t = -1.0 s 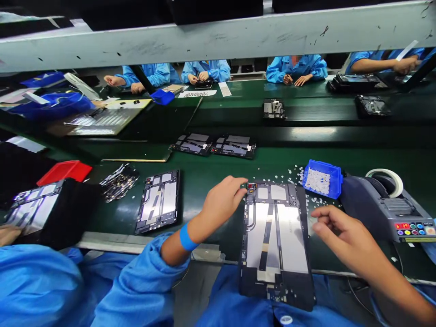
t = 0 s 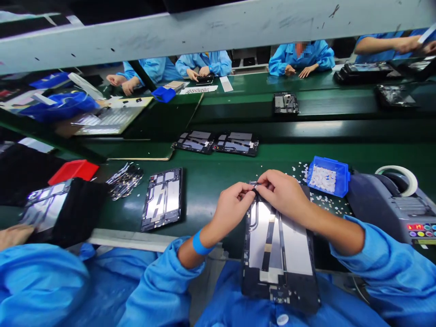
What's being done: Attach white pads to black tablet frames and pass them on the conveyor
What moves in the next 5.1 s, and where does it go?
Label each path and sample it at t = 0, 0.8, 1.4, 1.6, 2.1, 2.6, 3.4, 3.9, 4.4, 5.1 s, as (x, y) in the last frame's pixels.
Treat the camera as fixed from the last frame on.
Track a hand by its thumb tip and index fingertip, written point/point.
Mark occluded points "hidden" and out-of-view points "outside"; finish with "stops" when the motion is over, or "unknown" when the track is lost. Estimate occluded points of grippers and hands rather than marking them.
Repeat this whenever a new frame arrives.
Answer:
left hand: (251, 194)/(255, 193) (250, 194)/(247, 195) (252, 198)/(251, 200) (251, 200)/(253, 202) (251, 201)/(253, 203) (252, 200)/(254, 201) (239, 194)/(242, 197) (243, 195)/(253, 186) (243, 196)/(253, 186) (241, 185)/(251, 179)
right hand: (260, 187)/(258, 189) (313, 173)/(315, 178) (259, 193)/(259, 198) (263, 196)/(261, 200) (266, 192)/(264, 196) (266, 195)/(264, 198) (319, 179)/(316, 180) (263, 182)/(265, 191) (262, 180)/(264, 188) (266, 197)/(255, 193)

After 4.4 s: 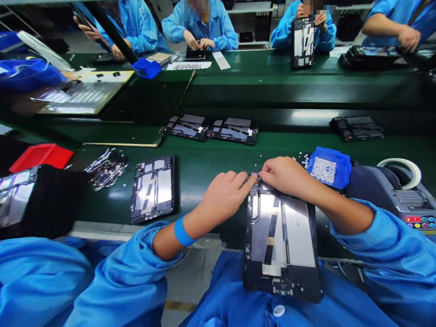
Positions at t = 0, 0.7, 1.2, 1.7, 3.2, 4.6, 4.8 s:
left hand: (243, 188)/(254, 177) (241, 176)/(252, 170) (257, 179)/(255, 181) (256, 170)/(249, 172) (247, 191)/(249, 193) (251, 186)/(251, 191) (253, 179)/(254, 184)
right hand: (264, 171)/(266, 179) (268, 189)/(256, 185) (271, 186)/(264, 186) unknown

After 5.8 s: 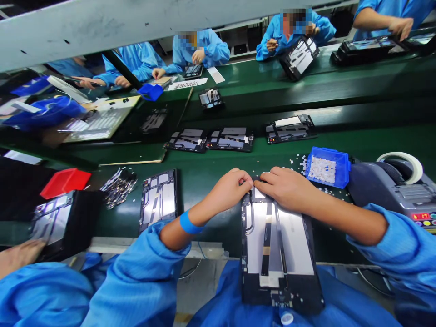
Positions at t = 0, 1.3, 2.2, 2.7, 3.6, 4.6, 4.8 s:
black tablet frame: (278, 243) (278, 243) (139, 201) (143, 206) stops
black tablet frame: (290, 128) (290, 128) (284, 129) (279, 126) (273, 256) (271, 248) (271, 248)
left hand: (249, 182)/(250, 189) (251, 190)/(250, 178) (131, 189)/(124, 188) unknown
right hand: (268, 189)/(258, 187) (265, 187)/(261, 188) (301, 147)/(301, 141) (293, 118)/(295, 121) (315, 248)/(308, 229) (258, 184)/(250, 187) (252, 194)/(250, 198)

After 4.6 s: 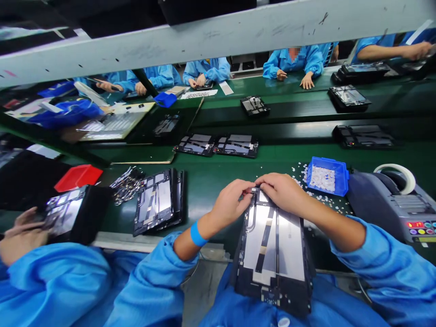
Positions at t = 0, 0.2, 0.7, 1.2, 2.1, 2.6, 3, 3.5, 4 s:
left hand: (249, 193)/(256, 188) (249, 194)/(253, 190) (250, 197)/(254, 199) (253, 198)/(256, 201) (250, 198)/(247, 199) (250, 201)/(248, 203) (251, 201)/(249, 202) (244, 194)/(246, 198) (247, 196)/(254, 189)
right hand: (262, 186)/(255, 188) (256, 194)/(255, 198) (257, 196)/(252, 196) (261, 193)/(261, 196) (260, 198)/(261, 202) (261, 198)/(259, 204) (264, 195)/(263, 199) (328, 183)/(327, 187) (260, 184)/(265, 193)

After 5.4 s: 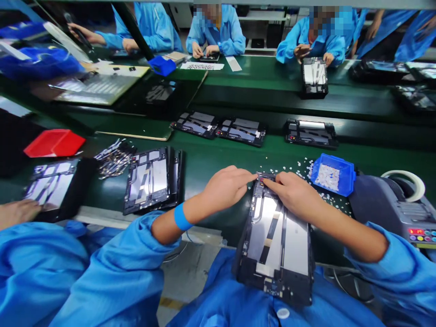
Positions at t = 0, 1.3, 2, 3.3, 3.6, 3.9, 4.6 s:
left hand: (244, 182)/(258, 178) (264, 179)/(266, 171) (248, 181)/(249, 165) (254, 191)/(256, 194) (261, 182)/(262, 187) stops
right hand: (275, 189)/(263, 182) (421, 217)/(411, 209) (418, 248)/(413, 256) (276, 187)/(267, 182) stops

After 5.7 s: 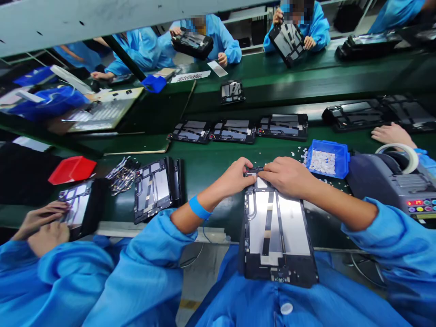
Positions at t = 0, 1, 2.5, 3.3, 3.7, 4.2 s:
black tablet frame: (277, 227) (151, 187) stops
left hand: (253, 179)/(252, 169) (154, 175)/(150, 169) (250, 183)/(251, 185) (251, 179)/(247, 179) (249, 183)/(248, 183) (250, 182)/(247, 183)
right hand: (269, 177)/(262, 175) (267, 171)/(263, 169) (257, 179)/(255, 182) (276, 178)/(275, 181) (259, 180)/(257, 184) (258, 180)/(257, 184)

